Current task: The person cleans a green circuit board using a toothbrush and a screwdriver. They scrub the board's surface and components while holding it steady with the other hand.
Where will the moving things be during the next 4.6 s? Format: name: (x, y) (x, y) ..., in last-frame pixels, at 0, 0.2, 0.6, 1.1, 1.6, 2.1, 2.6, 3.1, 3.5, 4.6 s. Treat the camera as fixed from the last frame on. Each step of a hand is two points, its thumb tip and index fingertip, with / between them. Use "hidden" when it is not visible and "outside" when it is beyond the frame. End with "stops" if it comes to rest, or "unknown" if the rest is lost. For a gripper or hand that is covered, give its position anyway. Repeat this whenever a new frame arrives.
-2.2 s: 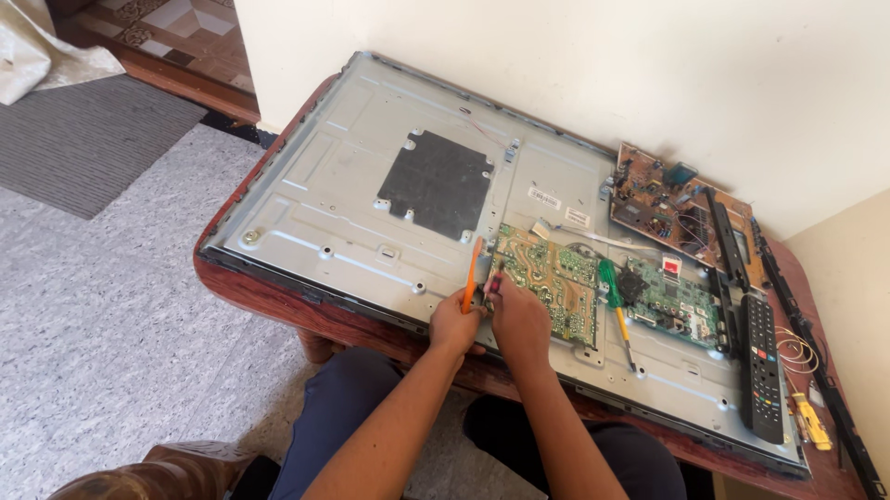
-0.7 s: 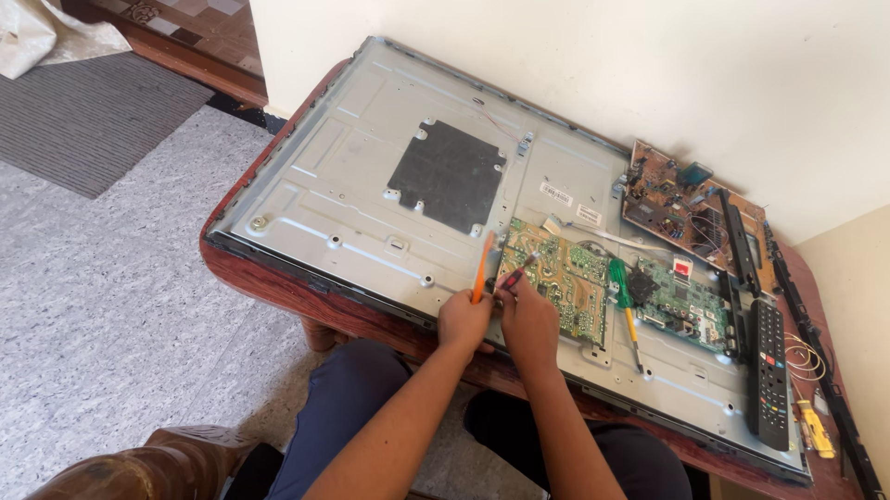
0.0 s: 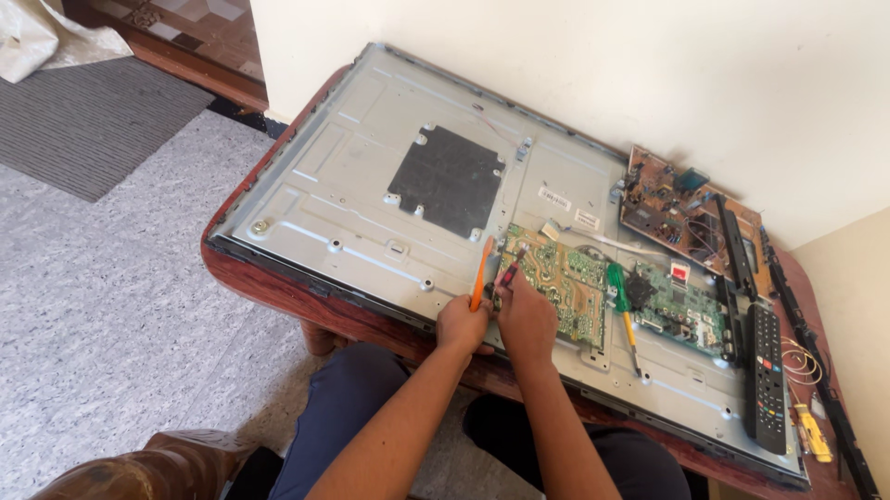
orange toothbrush: (481, 275) (482, 274) (481, 273) (476, 297) (468, 296) (470, 263) (484, 269) (477, 268) (481, 265) (509, 247)
red and black screwdriver: (512, 271) (511, 281) (549, 286) (586, 301) (577, 297) (557, 291) (538, 284) (510, 280) (545, 264) (694, 283)
left hand: (489, 302)/(489, 306) (490, 300)/(489, 308) (488, 299)/(488, 302) (458, 304)/(449, 304) (443, 305)/(436, 300) (468, 282)/(458, 284) (490, 294)/(484, 297) (487, 289)/(492, 301) (488, 286)/(489, 298) (504, 278)/(492, 248)
right hand: (501, 286)/(505, 280) (504, 298)/(507, 290) (520, 299)/(526, 289) (565, 322)/(568, 312) (554, 319)/(556, 310) (527, 304)/(531, 293) (514, 295)/(519, 286) (506, 294)/(504, 288) (537, 279)/(533, 272) (656, 282)/(659, 275)

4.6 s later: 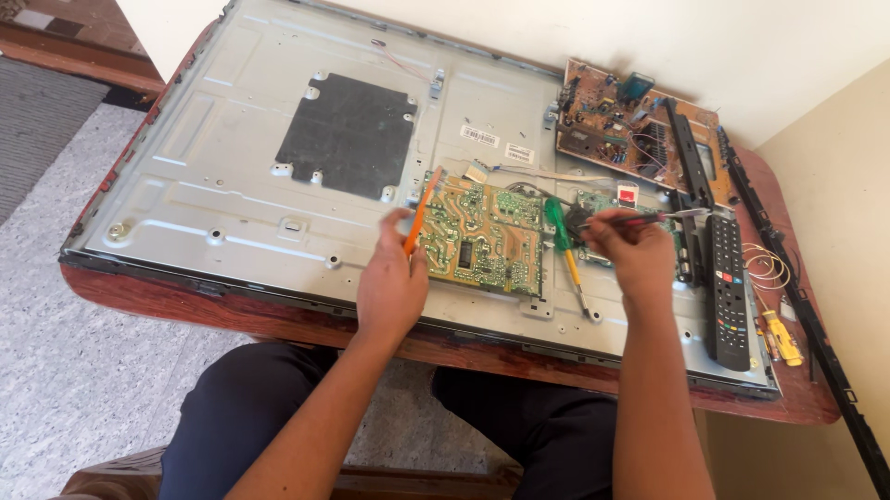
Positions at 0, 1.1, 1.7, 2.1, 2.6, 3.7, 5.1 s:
orange toothbrush: (420, 214) (509, 174) (524, 224) (520, 232) stops
red and black screwdriver: (638, 219) (634, 233) (590, 236) (564, 237) (565, 229) stops
left hand: (418, 251)/(402, 218) (499, 241)/(501, 203) (509, 313)/(502, 240) (516, 303)/(503, 239) stops
right hand: (597, 225)/(601, 216) (596, 247)/(603, 234) (562, 257)/(567, 247) (550, 249)/(553, 243) stops

